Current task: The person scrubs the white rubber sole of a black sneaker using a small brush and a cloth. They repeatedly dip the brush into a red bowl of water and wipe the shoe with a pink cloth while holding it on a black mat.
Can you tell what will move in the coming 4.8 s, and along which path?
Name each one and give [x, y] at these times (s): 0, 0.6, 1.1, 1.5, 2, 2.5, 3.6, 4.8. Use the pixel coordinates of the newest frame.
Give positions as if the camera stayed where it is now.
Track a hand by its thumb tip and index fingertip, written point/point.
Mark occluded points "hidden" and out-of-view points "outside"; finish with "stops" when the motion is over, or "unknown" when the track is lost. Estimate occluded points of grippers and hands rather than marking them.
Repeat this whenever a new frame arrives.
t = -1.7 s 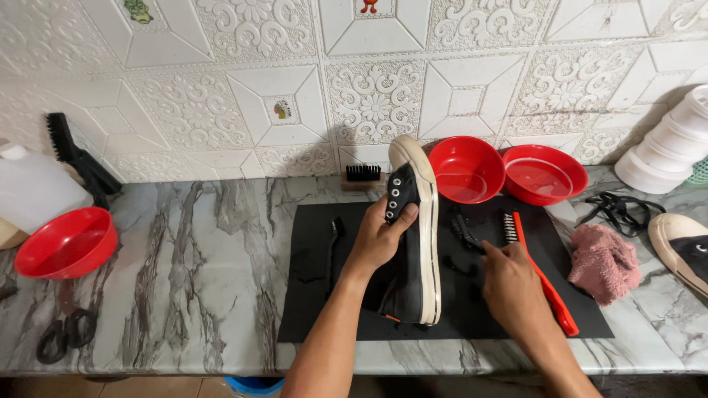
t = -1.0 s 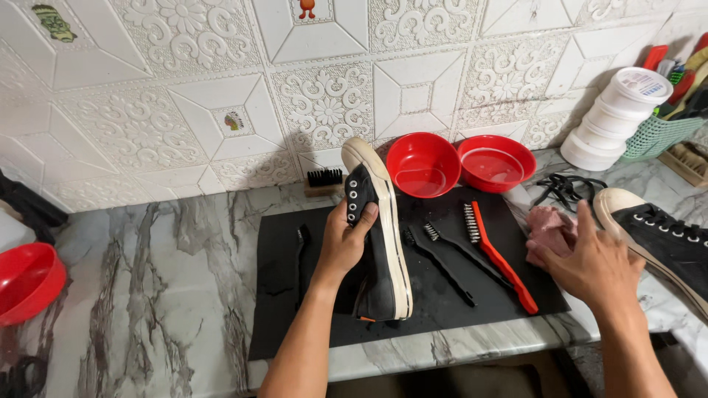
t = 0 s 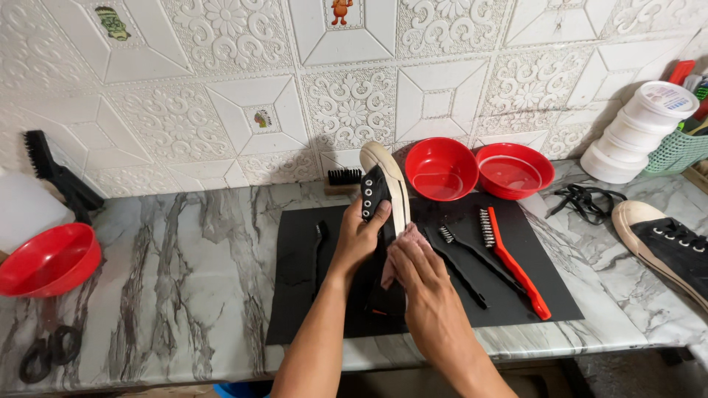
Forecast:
pink cloth: [398, 256] [440, 315] [572, 235] [569, 245] stops
small black scrubbing brush: [456, 271] [456, 271] [456, 271] [456, 271] [464, 255] [480, 246] [535, 180] [472, 188]
left hand: [388, 203]/[390, 192] [392, 204]/[396, 196] [392, 206]/[394, 199] [389, 201]/[385, 178] [392, 205]/[376, 221] [398, 209]/[377, 220] [396, 208]/[382, 219] [395, 200]/[380, 211]
right hand: [406, 275]/[390, 251] [442, 357]/[430, 330] [543, 257]/[549, 226] [456, 277]/[470, 264] [466, 272]/[475, 275] [485, 267]/[487, 261] [558, 190]/[534, 182] [482, 199]/[481, 194]

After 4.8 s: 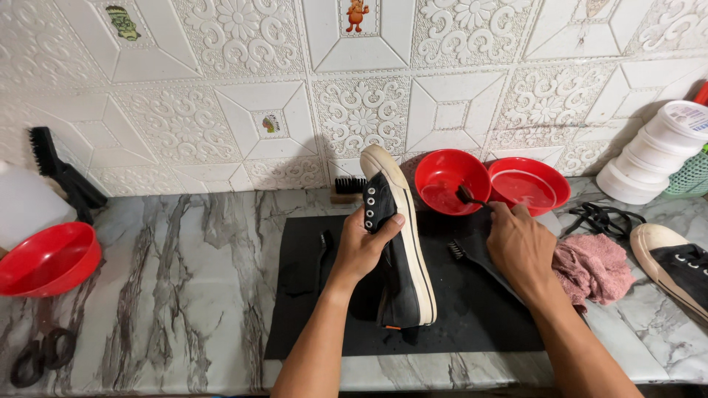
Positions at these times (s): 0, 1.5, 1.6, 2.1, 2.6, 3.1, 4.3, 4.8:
small black scrubbing brush: [487, 206] [429, 281] [439, 300] [446, 316] [427, 279] [441, 304] [446, 314] [434, 293]
left hand: [405, 215]/[389, 225] [397, 211]/[395, 202] [392, 211]/[389, 204] [392, 211]/[389, 202] [399, 212]/[397, 204] [392, 209]/[389, 203] [388, 210]/[384, 207] [389, 211]/[384, 211]
right hand: [495, 215]/[493, 210] [464, 330]/[439, 276] [478, 363]/[452, 294] [489, 364]/[465, 313] [457, 331]/[436, 276] [473, 364]/[452, 301] [478, 373]/[460, 313] [459, 345]/[445, 294]

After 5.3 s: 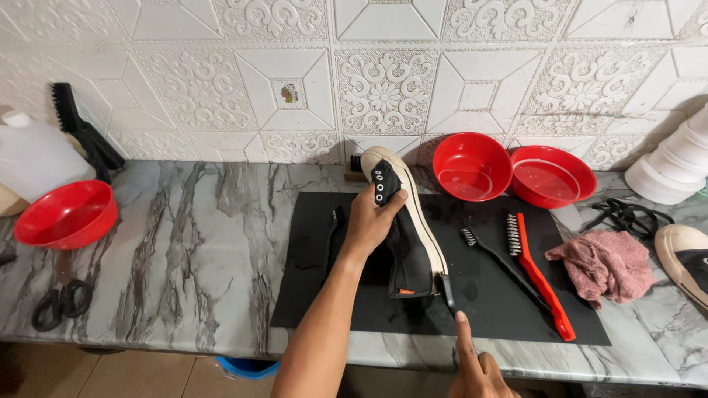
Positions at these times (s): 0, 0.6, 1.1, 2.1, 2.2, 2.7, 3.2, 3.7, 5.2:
small black scrubbing brush: [454, 310] [447, 287] [455, 297] [429, 226] [440, 245] [439, 240] [422, 196] [411, 178] [416, 200]
right hand: [487, 379]/[463, 314] [474, 341]/[459, 290] [483, 370]/[468, 298] [457, 273]/[436, 227] [468, 293]/[446, 242] [459, 275]/[446, 238] [438, 231]/[424, 202] [433, 211]/[418, 182] [441, 246]/[425, 201]

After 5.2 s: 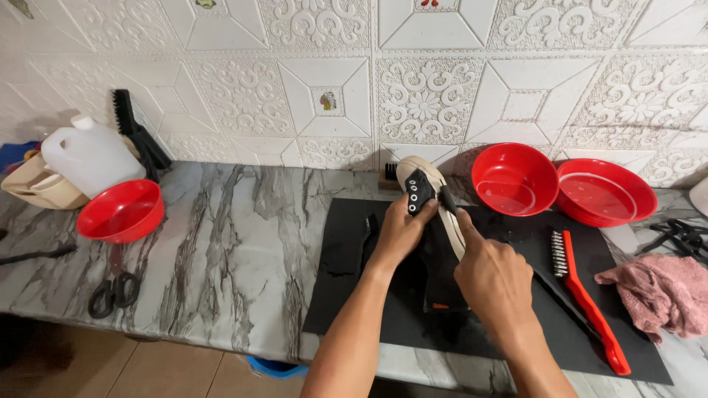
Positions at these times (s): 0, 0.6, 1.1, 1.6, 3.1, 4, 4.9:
small black scrubbing brush: [454, 212] [473, 265] [463, 250] [460, 230] [496, 304] [480, 261] [466, 235]
right hand: [479, 261]/[463, 213] [505, 326]/[480, 262] [493, 306]/[471, 250] [488, 280]/[468, 233] [528, 376]/[509, 305] [501, 324]/[488, 260] [498, 289]/[475, 235]

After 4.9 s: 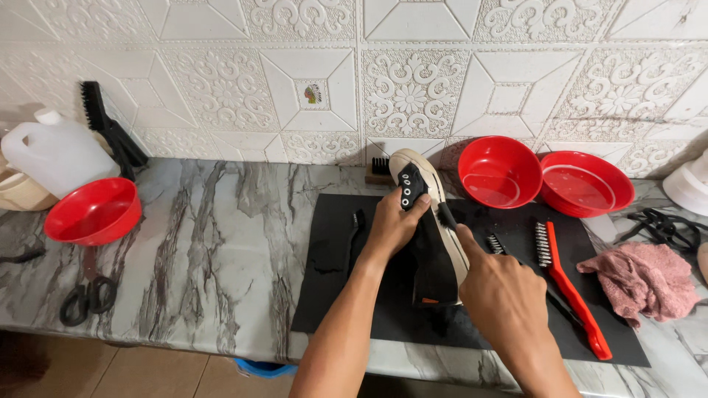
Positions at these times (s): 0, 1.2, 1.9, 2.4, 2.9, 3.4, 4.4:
small black scrubbing brush: [455, 228] [451, 213] [458, 232] [479, 269] [481, 280] [460, 246] [474, 250]
right hand: [487, 281]/[463, 227] [475, 249]/[458, 218] [489, 279]/[465, 229] [519, 324]/[487, 267] [527, 341]/[490, 279] [492, 307]/[469, 249] [503, 293]/[484, 246]

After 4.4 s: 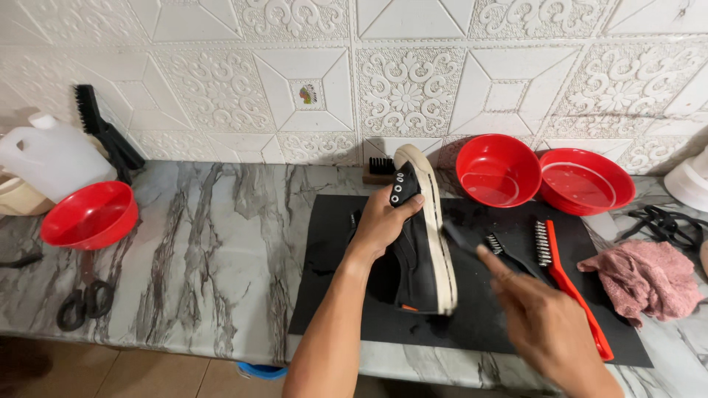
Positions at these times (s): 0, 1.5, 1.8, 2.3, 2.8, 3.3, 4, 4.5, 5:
black sneaker without laces: [423, 234] [411, 256] stops
small black scrubbing brush: [471, 250] [438, 260] [429, 275] [434, 271] [436, 268] [438, 285] [433, 314] [422, 327] [423, 321]
left hand: [422, 197]/[421, 200] [433, 220]/[420, 229] [429, 222]/[408, 229] [435, 220]/[413, 228] [432, 221]/[417, 229] [430, 220]/[418, 230] [432, 222]/[410, 229] stops
right hand: [502, 294]/[482, 246] [430, 237]/[462, 242] [422, 247]/[459, 253] [428, 242]/[463, 253] [431, 251]/[464, 252] [431, 270]/[462, 267] [422, 291]/[452, 288] [413, 311]/[443, 305] [421, 303]/[454, 303]

